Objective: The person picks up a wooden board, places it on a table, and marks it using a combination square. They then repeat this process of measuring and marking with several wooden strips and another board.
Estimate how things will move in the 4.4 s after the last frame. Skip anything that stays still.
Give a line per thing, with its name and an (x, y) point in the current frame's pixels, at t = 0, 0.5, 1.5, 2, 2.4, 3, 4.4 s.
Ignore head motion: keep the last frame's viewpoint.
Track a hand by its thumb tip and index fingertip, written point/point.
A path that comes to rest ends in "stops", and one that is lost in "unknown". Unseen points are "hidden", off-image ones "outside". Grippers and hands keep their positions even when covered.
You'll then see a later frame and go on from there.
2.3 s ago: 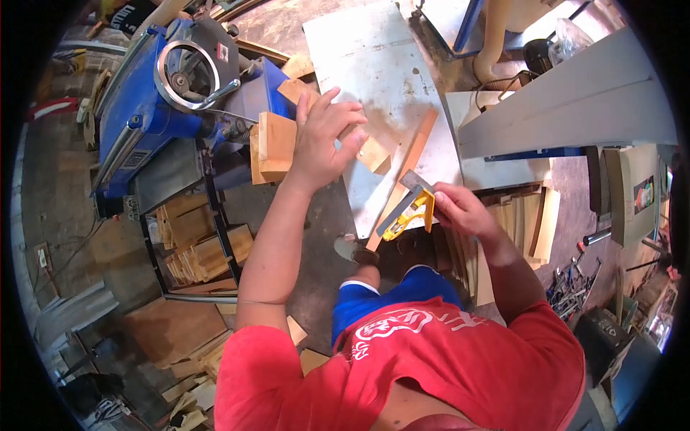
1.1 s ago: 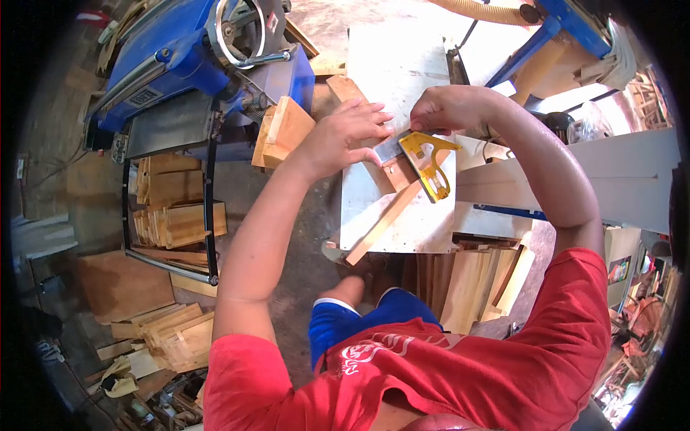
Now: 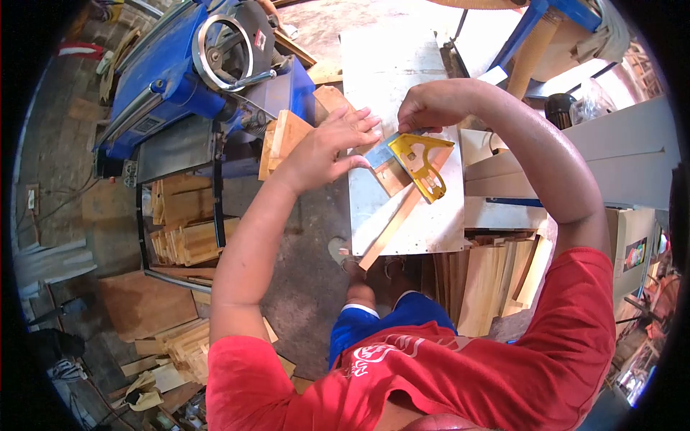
left hand: (364, 165)/(381, 137) (368, 162)/(387, 141) (363, 161)/(390, 140) (363, 161)/(388, 127) (366, 162)/(385, 132) (361, 160)/(385, 138) (362, 160)/(388, 121)

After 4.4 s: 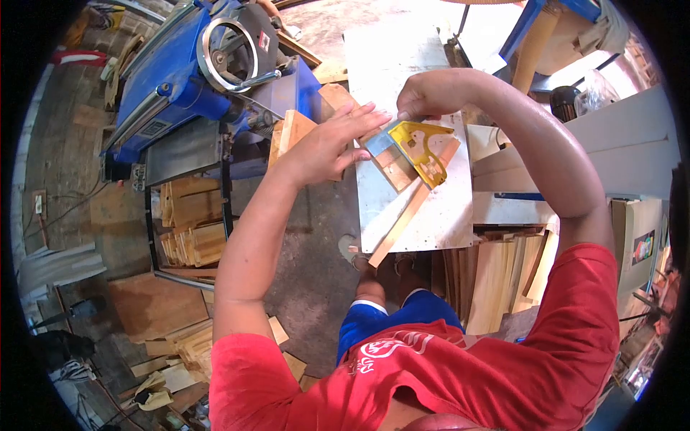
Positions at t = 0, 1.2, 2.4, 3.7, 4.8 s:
yellow combination square: (417, 145) (411, 138) (437, 247) (382, 147) (424, 180)
wide light wooden board: (375, 142) (371, 143) (350, 188) (358, 127) (313, 173)
left hand: (367, 156)/(392, 117) (366, 145)/(380, 120) (321, 230)/(324, 235) (351, 163)/(331, 141) (266, 200)/(258, 184)
right hand: (399, 121)/(422, 122) (390, 112)/(414, 115) (451, 236)/(448, 248) (373, 116)/(386, 126) (427, 156)/(433, 169)

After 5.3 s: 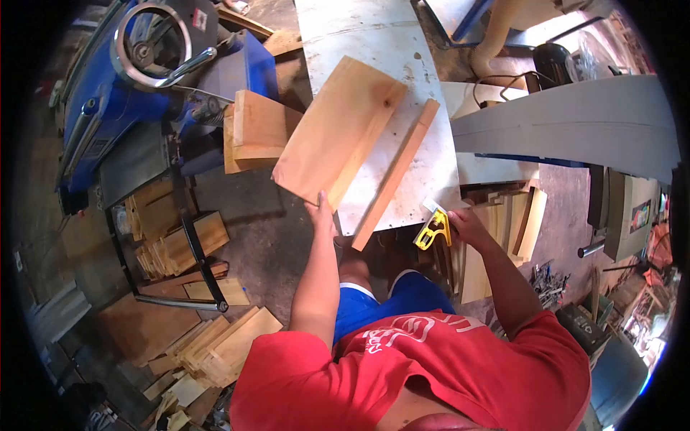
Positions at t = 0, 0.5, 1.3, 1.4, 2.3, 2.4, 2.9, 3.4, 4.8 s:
yellow combination square: (434, 226) (432, 208) (420, 208) (422, 208) (407, 226) (402, 228) (396, 236) (395, 237) (371, 254)
light wooden strip: (397, 172) (397, 172) (397, 172) (397, 172) (391, 176) (383, 184) (381, 162) (387, 166) (361, 227)
left hand: (322, 192)/(315, 192) (356, 228)/(355, 232) (414, 279)/(405, 280) (418, 277)/(411, 274) (371, 236)/(361, 211) (364, 243)/(354, 218) (370, 211)/(357, 188) (363, 221)/(357, 199) (349, 268)/(342, 240)
right hand: (450, 213)/(451, 228) (453, 182)/(448, 199) (435, 181)/(436, 192) (436, 183)/(436, 193) (420, 210)/(422, 215) (414, 215)/(416, 222) (407, 226)/(407, 235) (409, 228)/(406, 234) (378, 243)/(380, 250)

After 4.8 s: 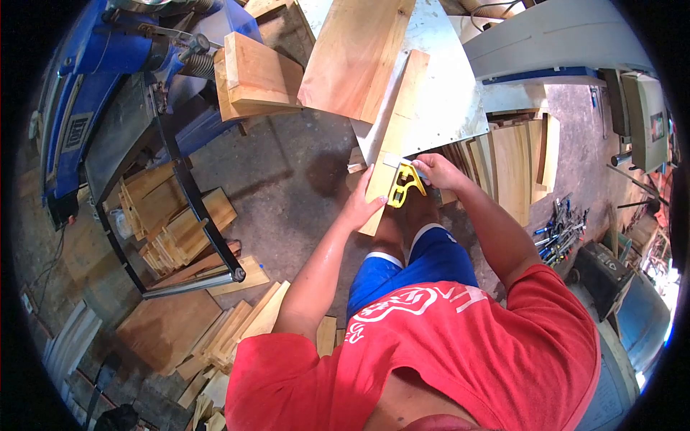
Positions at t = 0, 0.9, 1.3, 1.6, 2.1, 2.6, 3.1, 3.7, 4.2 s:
yellow combination square: (404, 181) (398, 220) (271, 257) (158, 311) (130, 313) (131, 250) hidden (59, 74) (59, 74)
light wooden strip: (396, 138) (365, 162) (144, 245) (104, 303) (88, 293) (93, 243) (111, 209) (120, 206) (121, 180)
left hand: (385, 198)/(370, 166) (379, 270)/(337, 230) (278, 317)/(215, 293) (178, 348)/(145, 325) (149, 337)/(124, 324) (147, 289)/(122, 283) (163, 265)/(147, 263) (167, 266)/(152, 263) (165, 249)/(155, 244)
right hand: (413, 163)/(416, 173) (411, 199)/(423, 210) (237, 236)/(268, 217) (132, 303)/(150, 295) (110, 306)/(121, 300) (115, 240)/(128, 238) unknown

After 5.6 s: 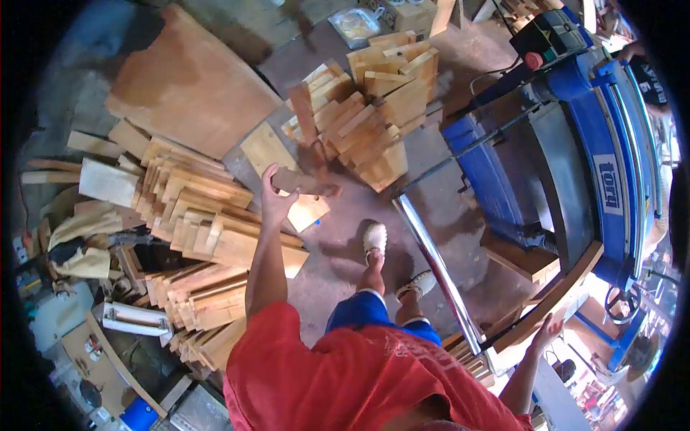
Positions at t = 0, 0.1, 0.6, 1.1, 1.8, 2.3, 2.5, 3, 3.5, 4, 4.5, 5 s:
dark reddish wooden strip: (302, 184) (292, 198) outside (516, 345) (520, 253) (503, 261) (506, 262) (504, 262) (500, 245) (522, 264) stops
dark reddish wooden strip: (309, 129) (309, 129) (309, 129) (309, 129) (309, 129) (309, 129) (309, 129) (312, 155) (237, 213) (569, 374) (506, 273) (498, 232)
left hand: (300, 189)/(277, 164) (286, 212)/(260, 180) unknown
right hand: (551, 315)/(562, 319) (564, 314)/(578, 318) (404, 396)/(423, 360) (536, 360)/(532, 349) (527, 260)/(517, 254) (531, 251)/(520, 242) (531, 255)/(522, 246) (530, 255)/(521, 247) (523, 249)/(547, 243) outside/(511, 423) (560, 366)/(557, 350) (644, 282)/(648, 279)

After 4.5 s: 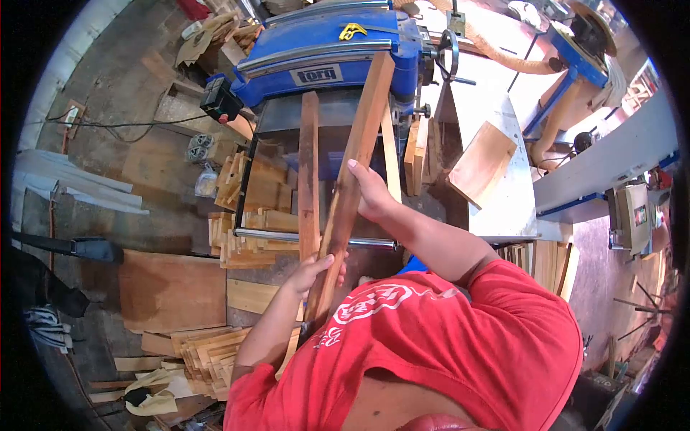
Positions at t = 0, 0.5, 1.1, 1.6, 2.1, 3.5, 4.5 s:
yellow combination square: (354, 31) (354, 31) (352, 20) (502, 130) (528, 237) (520, 232) (502, 221)
dark reddish wooden strip: (347, 189) (335, 173) (344, 185) (401, 200) (475, 230) (486, 196) (489, 201)
left hand: (331, 257)/(346, 257) (367, 236)/(359, 226) (387, 243)/(378, 221) (397, 253)/(397, 242) (482, 238)/(476, 238) (482, 229)/(476, 214) (490, 235)/(478, 223)
right hand: (351, 162)/(342, 164) (394, 32)/(398, 25) (385, 24)/(391, 21) (522, 169)/(522, 181) (538, 265)/(537, 272) (537, 248)/(538, 253) (524, 230)/(528, 229)

